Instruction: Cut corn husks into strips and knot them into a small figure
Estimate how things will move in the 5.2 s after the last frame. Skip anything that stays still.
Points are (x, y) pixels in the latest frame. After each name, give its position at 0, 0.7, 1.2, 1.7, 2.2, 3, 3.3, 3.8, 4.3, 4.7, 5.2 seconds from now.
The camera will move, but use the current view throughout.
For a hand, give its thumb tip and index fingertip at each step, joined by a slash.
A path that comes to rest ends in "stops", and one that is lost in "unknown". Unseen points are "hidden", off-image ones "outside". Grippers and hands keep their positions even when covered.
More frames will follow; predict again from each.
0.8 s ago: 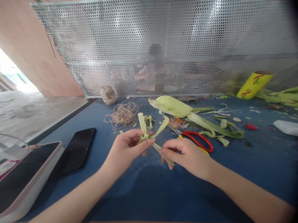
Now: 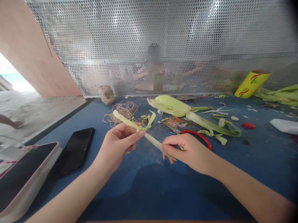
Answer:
knotted green corn husk strips: (142, 130) (154, 146) (157, 144) (161, 141) (161, 142) (163, 139) (165, 137) (157, 146) (158, 142) stops
left hand: (147, 132)/(143, 128) (163, 159)/(159, 143) (154, 136)/(157, 136) (152, 133)/(155, 132) (149, 135)/(149, 145) (157, 156)/(151, 163) (157, 152)/(153, 162) (157, 140)/(158, 145) (156, 139)/(154, 146) (158, 154)/(150, 126) (165, 158)/(162, 140)
right hand: (161, 148)/(165, 161) (160, 142)/(160, 143) (161, 140)/(160, 141) (157, 146)/(154, 141) (156, 145)/(157, 147) (160, 141)/(161, 141) (161, 140)/(164, 138) (152, 153)/(151, 152) (156, 143)/(157, 153) (156, 148)/(157, 145) (157, 142)/(156, 145)

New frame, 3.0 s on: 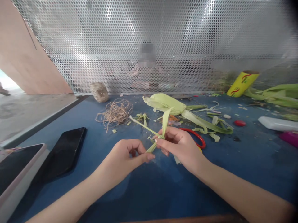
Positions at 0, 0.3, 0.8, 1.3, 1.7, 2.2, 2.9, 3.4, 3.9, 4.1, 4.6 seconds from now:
knotted green corn husk strips: (158, 138) (160, 137) (153, 146) (153, 142) (155, 143) (154, 143) (143, 142) (139, 146) (144, 150) (152, 155) (160, 146)
left hand: (153, 156)/(146, 163) (153, 152)/(149, 163) (153, 140)/(154, 145) (151, 139)/(149, 146) (153, 154)/(145, 125) (160, 157)/(157, 139) (150, 144)/(152, 146) (153, 147)/(143, 147) (156, 153)/(146, 139) (155, 161)/(148, 138) (153, 154)/(136, 122)
right hand: (155, 140)/(157, 140) (156, 140)/(159, 138) (147, 154)/(146, 152) (151, 143)/(152, 153) (151, 148)/(152, 144) (153, 141)/(151, 145) (156, 147)/(155, 148) (156, 149)/(157, 154) (159, 155)/(158, 153) (153, 166)/(147, 138) (152, 150)/(152, 149)

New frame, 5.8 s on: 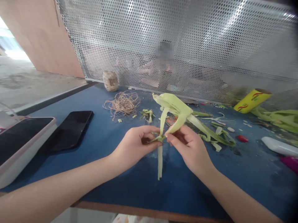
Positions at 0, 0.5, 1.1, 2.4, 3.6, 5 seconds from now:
knotted green corn husk strips: (161, 138) (159, 138) (160, 142) (157, 134) (155, 135) (159, 153)
left hand: (163, 144)/(164, 135) (167, 145)/(168, 138) (167, 149)/(169, 145) (157, 130)/(166, 132) (162, 140)/(164, 137) (161, 161)/(158, 163)
right hand: (167, 134)/(168, 134) (164, 139)/(164, 138) (170, 132)/(172, 138) (169, 140)/(169, 132) (166, 140)/(163, 141) (163, 153)/(161, 157)

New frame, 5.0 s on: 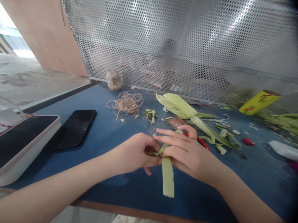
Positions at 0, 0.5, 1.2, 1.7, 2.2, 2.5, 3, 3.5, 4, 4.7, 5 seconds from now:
knotted green corn husk strips: (162, 155) (161, 152) (162, 156) (158, 156) (157, 169) (157, 157) (162, 155) (162, 149) (165, 156) (159, 152) (159, 153)
left hand: (165, 163)/(161, 165) (172, 160)/(165, 163) (162, 161)/(163, 165) (153, 155)/(150, 163) (156, 153)/(167, 148) (152, 156)/(150, 160) (165, 161)/(160, 163) (168, 154)/(166, 160) (169, 156)/(166, 164) (169, 154)/(163, 164) (172, 158)/(162, 167)
right hand: (167, 154)/(164, 159) (166, 151)/(168, 151) (167, 147)/(164, 154) (157, 150)/(153, 156) (146, 151)/(145, 150) (157, 153)/(155, 157) (163, 145)/(173, 147) (168, 146)/(165, 135) (173, 154)/(166, 159) (159, 157)/(163, 163) (162, 162)/(164, 165)

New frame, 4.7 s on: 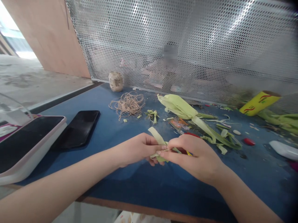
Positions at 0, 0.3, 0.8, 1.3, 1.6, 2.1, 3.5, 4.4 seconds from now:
knotted green corn husk strips: (163, 151) (162, 151) (163, 152) (165, 151) (167, 151) (168, 155) (165, 155) (164, 149)
left hand: (173, 152)/(167, 162) (175, 156)/(166, 164) (163, 152)/(167, 164) (169, 147)/(169, 161) (172, 145)/(169, 160) (175, 150)/(167, 166) (168, 149)/(158, 163) (169, 148)/(163, 160)
right hand: (163, 155)/(167, 161) (166, 160)/(168, 163) (165, 155)/(180, 164) (168, 149)/(177, 158) (171, 151)/(173, 160) (170, 155)/(180, 163) (169, 155)/(164, 159) (163, 162)/(164, 165)

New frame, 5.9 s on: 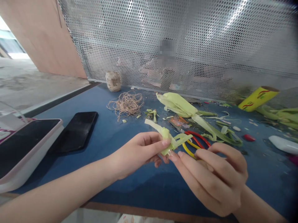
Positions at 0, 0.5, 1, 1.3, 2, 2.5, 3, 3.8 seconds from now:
knotted green corn husk strips: (169, 142) (170, 142) (166, 134) (166, 134) (162, 133) (162, 136) (159, 134) (169, 135)
left hand: (174, 141)/(172, 153) (175, 145)/(171, 149) (170, 141)/(165, 146) (169, 140)/(165, 147) (172, 140)/(166, 142) (176, 148)/(167, 141) (169, 141)/(163, 142) (163, 136)/(159, 149)
right hand: (177, 160)/(174, 165) (174, 158)/(177, 168) (163, 147)/(165, 158) (163, 146)/(164, 155) (164, 151)/(168, 159) (165, 152)/(170, 160) (166, 146)/(165, 142) (164, 143)/(162, 133)

